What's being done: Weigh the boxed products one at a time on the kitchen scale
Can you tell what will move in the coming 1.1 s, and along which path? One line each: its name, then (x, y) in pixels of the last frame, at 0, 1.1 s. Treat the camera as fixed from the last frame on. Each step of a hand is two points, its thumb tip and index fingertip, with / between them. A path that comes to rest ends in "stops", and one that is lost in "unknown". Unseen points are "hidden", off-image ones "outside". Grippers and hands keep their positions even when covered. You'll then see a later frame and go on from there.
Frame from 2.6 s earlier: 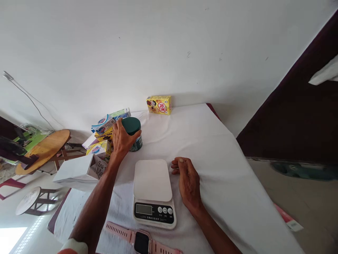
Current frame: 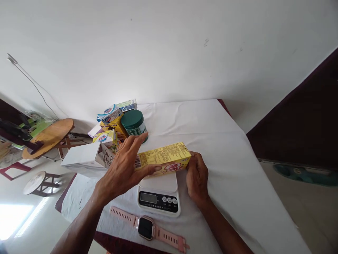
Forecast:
yellow snack box with red logo: (161, 159) (117, 174)
left hand: (157, 165)/(152, 134) (118, 183)/(107, 177)
right hand: (193, 151)/(184, 156) (186, 154)/(179, 157)

